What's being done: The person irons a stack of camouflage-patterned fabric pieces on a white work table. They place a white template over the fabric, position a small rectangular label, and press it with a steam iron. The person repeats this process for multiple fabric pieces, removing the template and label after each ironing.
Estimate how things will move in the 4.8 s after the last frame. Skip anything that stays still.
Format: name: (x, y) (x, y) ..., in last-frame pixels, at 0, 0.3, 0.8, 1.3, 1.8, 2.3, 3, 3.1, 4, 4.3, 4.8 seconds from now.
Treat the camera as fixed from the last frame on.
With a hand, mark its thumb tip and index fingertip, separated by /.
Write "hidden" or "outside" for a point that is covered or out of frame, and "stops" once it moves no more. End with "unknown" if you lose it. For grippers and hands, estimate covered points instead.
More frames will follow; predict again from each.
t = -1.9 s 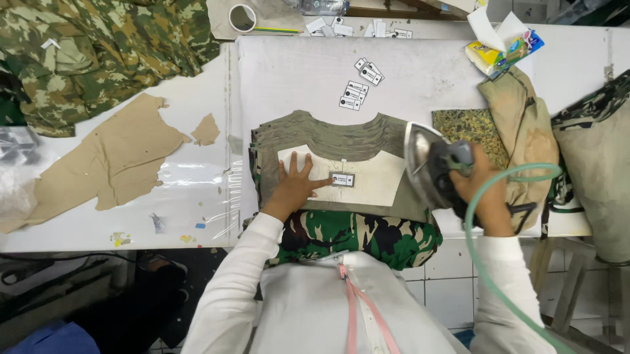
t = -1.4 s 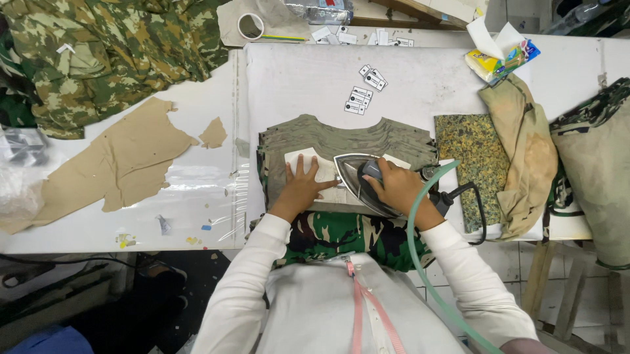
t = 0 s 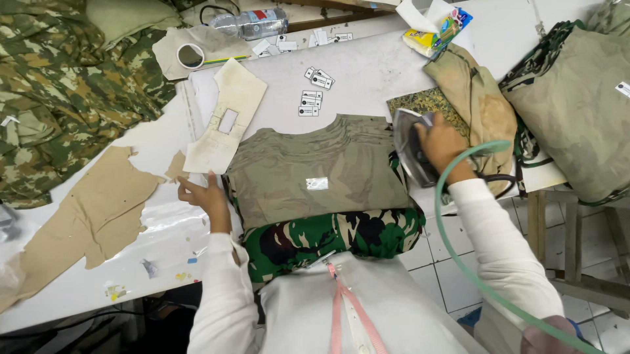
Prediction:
steam iron with green hose: (418, 146) (445, 141) stops
white template with cut-out window: (226, 119) (224, 120) (224, 120) (224, 120) (224, 120) (224, 120) (311, 157) (323, 177) (315, 185) stops
camouflage fabric piece: hidden hidden (322, 235) (327, 231) (324, 191) (309, 189) (315, 186) stops
left hand: (212, 173)/(180, 178) (292, 267)/(301, 256) (285, 264)/(287, 257) (308, 246)/(305, 243) (262, 171)/(261, 170) (258, 179)/(247, 160) (246, 156)/(241, 143) (256, 174)/(250, 168) (296, 238)/(288, 215) stops
right hand: (414, 128)/(434, 123) (420, 150)/(437, 121) (396, 219)/(391, 220) (397, 211)/(394, 198) (385, 154)/(382, 150) (348, 168)/(346, 146) (393, 156)/(395, 145) (404, 157)/(408, 147) (355, 221)/(352, 204) stops

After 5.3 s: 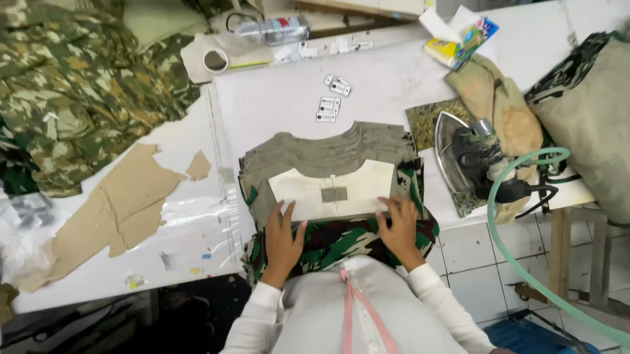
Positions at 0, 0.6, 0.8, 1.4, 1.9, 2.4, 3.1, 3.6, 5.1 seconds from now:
small white rectangular label: (326, 116) (326, 116) (326, 116) (326, 116) (326, 116) (326, 116) (326, 116) (326, 116) (336, 194)
left hand: (304, 220)/(294, 200) (317, 209)/(310, 183) (317, 211)/(309, 184) (317, 211)/(310, 183) (297, 205)/(291, 181) (312, 210)/(307, 184) (312, 211)/(307, 185) (312, 211)/(307, 186) (312, 211)/(326, 195)
right hand: (380, 210)/(380, 200) (362, 187)/(370, 168) (362, 186)/(370, 167) (361, 187)/(371, 168) (362, 188)/(371, 168) (362, 189)/(371, 169) (362, 189)/(370, 168) (360, 167)/(367, 160) (345, 195)/(352, 185)

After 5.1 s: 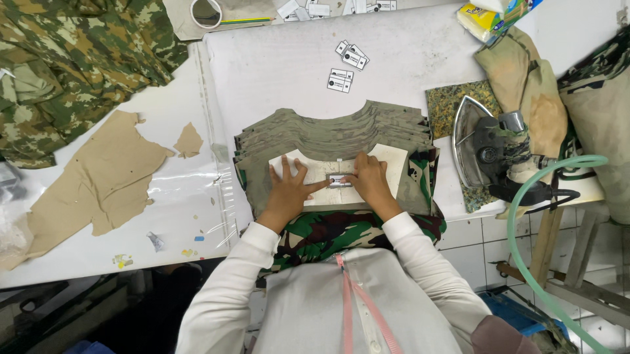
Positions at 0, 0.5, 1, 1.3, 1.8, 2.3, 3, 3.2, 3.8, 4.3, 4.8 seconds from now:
steam iron with green hose: (487, 145) (487, 145) (436, 162) (365, 178) (335, 168) (385, 179) (477, 141) (482, 143) stops
white template with cut-out window: (339, 179) (339, 179) (339, 179) (339, 179) (339, 179) (293, 186) (250, 106) stops
camouflage fabric piece: hidden hidden hidden hidden hidden hidden hidden hidden (338, 220) (345, 227) (352, 232)
left hand: (312, 197)/(327, 180) (311, 196)/(327, 179) (311, 197)/(326, 180) (311, 197)/(326, 178) (294, 183)/(273, 159) (251, 204)/(205, 185) (233, 155)/(203, 146) (304, 245)/(321, 236) (281, 254)/(312, 238) (278, 252)/(297, 227) (302, 243)/(305, 244)
right hand: (348, 180)/(356, 170) (418, 146)/(447, 125) (443, 162)/(459, 137) (368, 184)/(365, 160) (326, 161)/(334, 143) (387, 180)/(395, 160) (479, 128)/(501, 116) (446, 167)/(460, 135) (401, 224)/(389, 210) (431, 239)/(409, 233) (411, 237)/(410, 233)

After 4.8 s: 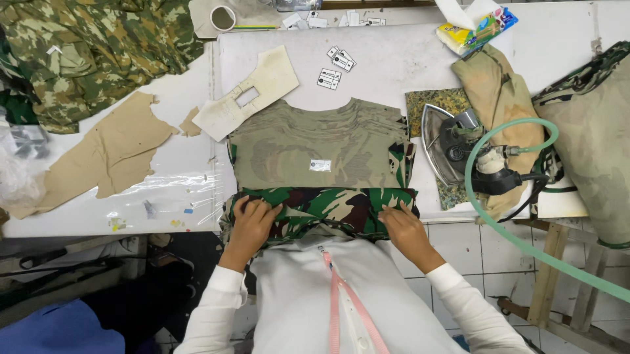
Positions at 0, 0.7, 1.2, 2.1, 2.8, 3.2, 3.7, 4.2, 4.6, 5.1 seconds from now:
white template with cut-out window: (247, 95) (247, 95) (247, 95) (248, 102) (323, 169) (316, 161) stops
camouflage fabric piece: (323, 207) (319, 200) (325, 167) (319, 166) stops
left hand: (274, 211)/(277, 212) (288, 181)/(297, 177) (266, 138)/(269, 134) (212, 126)/(184, 135) (268, 163)/(267, 161) (290, 165)/(292, 145) (295, 176)/(294, 151) (295, 175)/(294, 150) (296, 175)/(294, 150) (244, 139)/(224, 121)
right hand: (379, 220)/(378, 217) (347, 207)/(356, 202) (376, 151)/(377, 143) (310, 209)/(295, 195) (360, 168)/(352, 162) (344, 167)/(352, 148) (347, 170)/(357, 155) (344, 169)/(358, 152) stops

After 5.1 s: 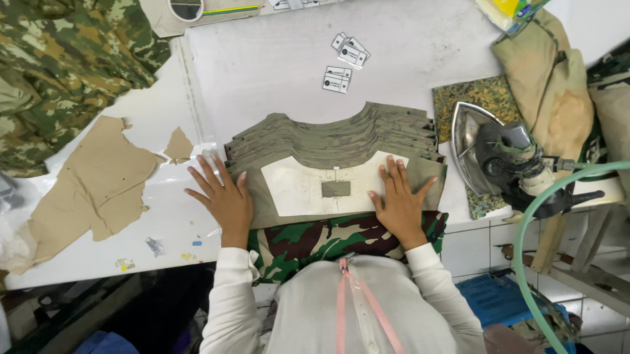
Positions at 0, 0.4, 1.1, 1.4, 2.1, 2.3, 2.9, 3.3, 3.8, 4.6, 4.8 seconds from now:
small white rectangular label: (335, 85) (335, 85) (335, 85) (335, 85) (335, 85) (333, 86) (359, 84) (355, 85) (357, 84) (334, 188) (336, 190)
left hand: (245, 173)/(217, 154) (310, 206)/(304, 174) (310, 207)/(304, 176) (309, 208)/(306, 176) (308, 209)/(313, 183) (308, 209)/(313, 183) (307, 209)/(313, 182) (307, 208)/(313, 182) (307, 208)/(312, 183) (309, 211)/(326, 193) (309, 212)/(324, 194)
right hand: (369, 190)/(380, 168) (371, 188)/(381, 167) (371, 189)/(382, 168) (371, 189)/(382, 169) (340, 90)/(345, 80) (340, 90)/(348, 84) (363, 91)/(372, 81) (359, 88)/(362, 78) (364, 84)/(367, 82) (340, 187)/(346, 186) (340, 186)/(352, 186)

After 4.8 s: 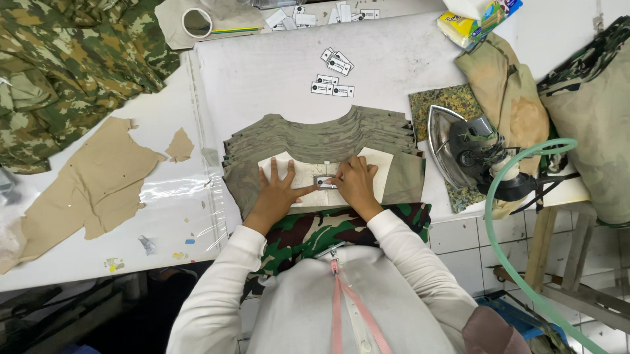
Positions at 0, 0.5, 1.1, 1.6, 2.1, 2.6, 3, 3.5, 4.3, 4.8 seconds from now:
steam iron with green hose: (463, 148) (463, 148) (456, 151) (352, 176) (323, 171) (373, 180) (368, 169) (466, 149) stops
white template with cut-out window: (327, 181) (327, 181) (327, 181) (327, 181) (327, 181) (276, 165) (243, 116) stops
camouflage fabric piece: hidden hidden hidden hidden hidden hidden hidden (332, 233) (325, 213) (338, 204)
left hand: (301, 201)/(316, 185) (301, 201)/(316, 185) (301, 199)/(320, 183) (298, 200)/(313, 185) (271, 174)/(252, 161) (229, 182)/(186, 169) (221, 160)/(179, 158) (267, 258)/(304, 258) (292, 226)/(274, 162) (282, 208)/(269, 172)
right hand: (330, 180)/(341, 179) (331, 184)/(344, 175) (461, 150)/(474, 128) (358, 186)/(352, 164) (315, 173)/(319, 155) (378, 185)/(388, 166) (358, 162)/(374, 151) (414, 195)/(426, 157) (354, 233)/(356, 195) (391, 167)/(393, 146)

